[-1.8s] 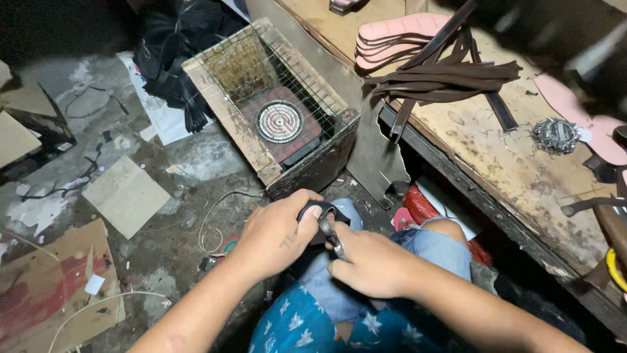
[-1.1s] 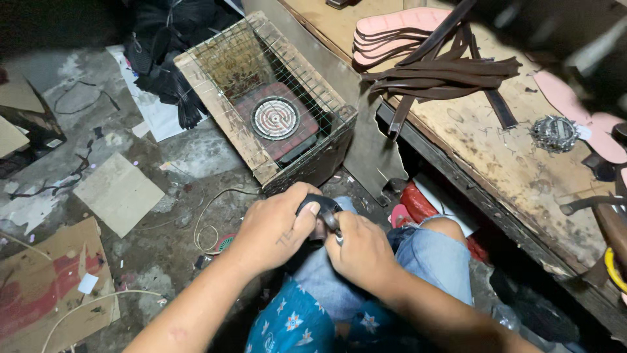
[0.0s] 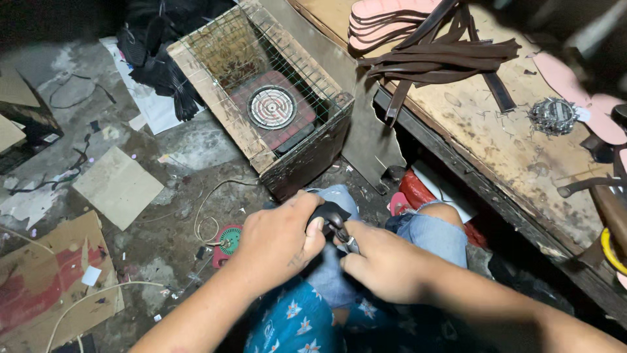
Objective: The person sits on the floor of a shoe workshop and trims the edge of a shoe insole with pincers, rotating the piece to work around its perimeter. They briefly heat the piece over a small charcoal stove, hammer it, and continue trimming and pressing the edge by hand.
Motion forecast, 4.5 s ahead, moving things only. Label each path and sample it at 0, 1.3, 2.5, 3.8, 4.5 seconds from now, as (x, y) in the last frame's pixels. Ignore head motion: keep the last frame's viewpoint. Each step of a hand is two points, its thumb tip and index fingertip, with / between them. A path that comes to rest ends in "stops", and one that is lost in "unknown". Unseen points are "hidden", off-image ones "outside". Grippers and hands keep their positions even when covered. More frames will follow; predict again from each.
black shoe upper with pink insole on a last: (325, 221) (325, 194) (324, 203) (363, 212) (351, 233)
metal pincers: (348, 242) (345, 178) (340, 230) (344, 233) (349, 255)
left hand: (318, 225)/(316, 205) (321, 160)/(308, 165) (315, 203)/(305, 193) (333, 212)/(335, 199) (329, 240)/(334, 224)
right hand: (338, 257)/(342, 241) (332, 175)/(343, 161) (344, 239)/(329, 221) (343, 261)/(358, 226) (344, 271)/(349, 253)

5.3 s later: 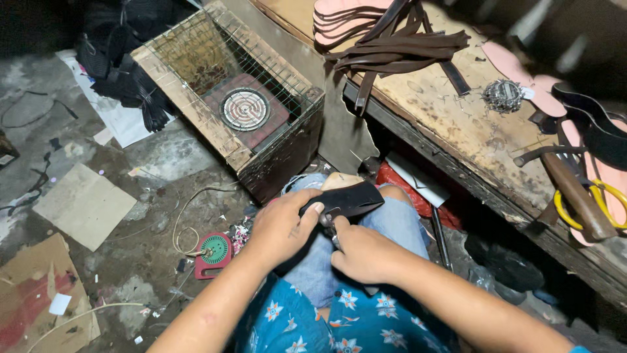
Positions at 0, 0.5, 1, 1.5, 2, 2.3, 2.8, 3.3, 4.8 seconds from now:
black shoe upper with pink insole on a last: (338, 201) (334, 208) (334, 195) (335, 206) (332, 217) (328, 195) (335, 201) (337, 206) (344, 195)
metal pincers: (332, 233) (338, 235) (331, 227) (334, 255) (343, 242) (333, 219) (331, 237) (341, 239) (343, 232)
left hand: (319, 207)/(319, 194) (316, 217)/(316, 204) (312, 197)/(310, 192) (313, 212)/(311, 201) (318, 231)/(306, 219) (310, 200)/(298, 200) (312, 206)/(308, 198) (316, 215)/(309, 201) (326, 205)/(312, 200)
right hand: (338, 256)/(344, 236) (333, 246)/(342, 233) (328, 245)/(335, 225) (332, 257)/(326, 242) (335, 255)/(338, 241) (334, 226)/(342, 215) (332, 255)/(337, 228) (333, 255)/(330, 245) (342, 245)/(342, 224)

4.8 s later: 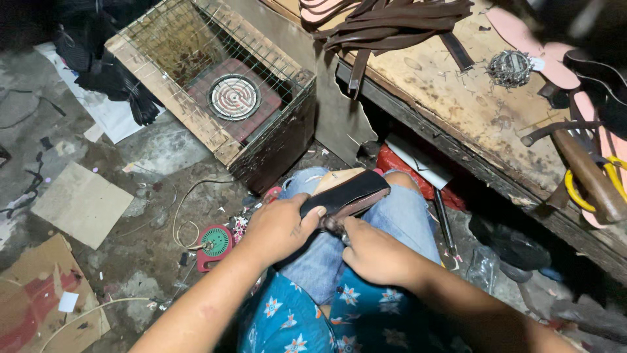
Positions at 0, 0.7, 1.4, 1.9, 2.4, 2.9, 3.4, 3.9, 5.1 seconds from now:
black shoe upper with pink insole on a last: (341, 196) (336, 196) (342, 191) (332, 231) (339, 213) (345, 215) (339, 209) (321, 207) (303, 220)
metal pincers: (342, 233) (337, 229) (347, 230) (472, 130) stops
wooden-handled hammer: (582, 165) (582, 165) (582, 165) (582, 165) (573, 147) (450, 190) (456, 203) (346, 207) (346, 206)
left hand: (321, 210)/(307, 203) (315, 214)/(307, 207) (325, 206)/(302, 211) (319, 219)/(300, 220) (318, 202)/(319, 181) (314, 200)/(312, 182) (319, 208)/(315, 187) (314, 210)/(311, 191) (296, 218)/(289, 191)
right hand: (342, 249)/(340, 226) (338, 231)/(344, 223) (366, 242)/(363, 225) (471, 155)/(490, 121) (546, 143)/(572, 135) (446, 210)/(445, 203) (392, 214)/(390, 202) (351, 220)/(355, 203) (349, 233)/(348, 209)

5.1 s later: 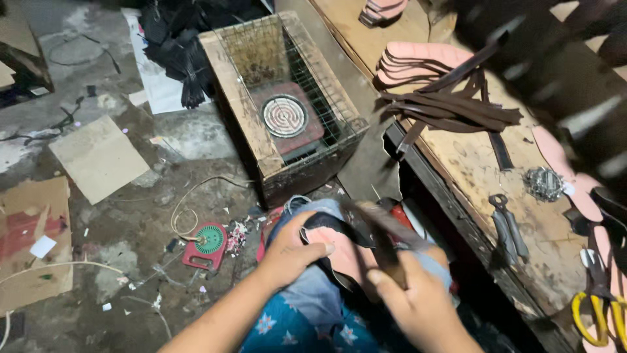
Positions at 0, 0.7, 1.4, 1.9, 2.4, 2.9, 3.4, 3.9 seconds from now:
black shoe upper with pink insole on a last: (339, 253) (324, 243) (287, 232) (273, 206) (293, 223) (361, 241) (362, 244) (361, 261)
wooden-handled hammer: (389, 255) (423, 249) (369, 238) (526, 255) (543, 269) (567, 290) stops
left hand: (334, 249)/(334, 220) (318, 247)/(325, 214) (268, 226)/(267, 198) (250, 178)/(249, 164) (274, 199)/(288, 166) (366, 215)/(367, 195) (358, 207)/(362, 209) (325, 235)/(350, 247)
right hand: (380, 281)/(384, 257) (406, 276)/(415, 240) (363, 261)/(367, 227) (503, 275)/(528, 253) unknown

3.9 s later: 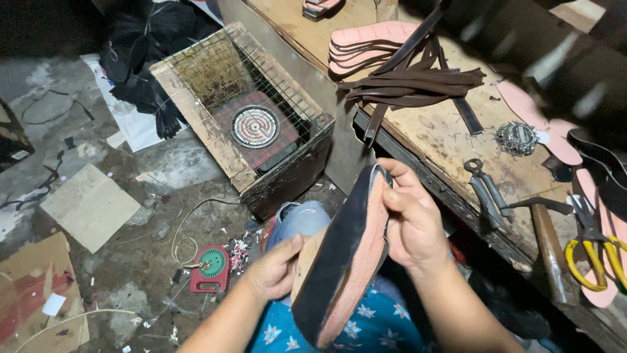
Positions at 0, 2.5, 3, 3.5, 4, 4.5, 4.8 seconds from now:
black shoe upper with pink insole on a last: (343, 257) (228, 119) (225, 117) (207, 150) (206, 251) (245, 273) (260, 247)
metal pincers: (486, 191) (486, 191) (486, 191) (486, 191) (486, 191) (486, 191) (468, 176)
left hand: (307, 237)/(337, 244) (225, 109)/(237, 119) (224, 105)/(236, 115) (205, 122)/(210, 126) (198, 217)/(235, 213) (247, 252)/(247, 217) (257, 236)/(250, 198)

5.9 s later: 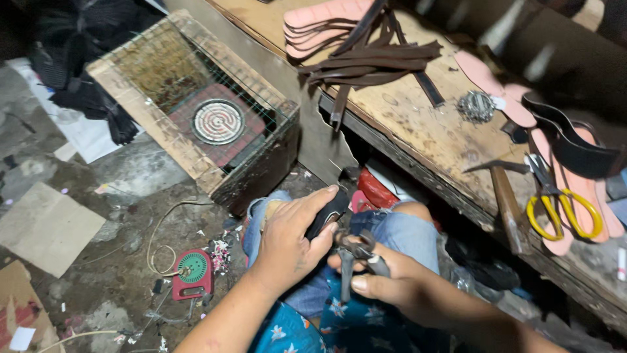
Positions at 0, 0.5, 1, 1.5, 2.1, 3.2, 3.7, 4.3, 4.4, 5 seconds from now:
black shoe upper with pink insole on a last: (309, 218) (307, 235) (345, 215) (341, 216) (337, 236) (336, 226) (337, 225) (332, 234) (331, 238) (340, 230)
metal pincers: (355, 259) (379, 269) (404, 232) (400, 235) (401, 239) (396, 231) (396, 236) (400, 234) (396, 233) (396, 218)
left hand: (333, 229)/(331, 191) (350, 259)/(361, 219) (385, 223)/(398, 195) (386, 215)/(395, 196) (386, 237)/(403, 212) (383, 228)/(394, 203) (381, 231)/(393, 207) (379, 239)/(387, 218) (379, 245)/(390, 223) (382, 219)/(380, 202)
right hand: (369, 274)/(349, 247) (371, 295)/(366, 289) (400, 229)/(402, 225) (399, 242)/(393, 224) (407, 254)/(415, 244) (401, 243)/(411, 225) (393, 236)/(403, 231) (395, 248)/(403, 243) (398, 246)/(410, 242) (392, 231)/(398, 223)

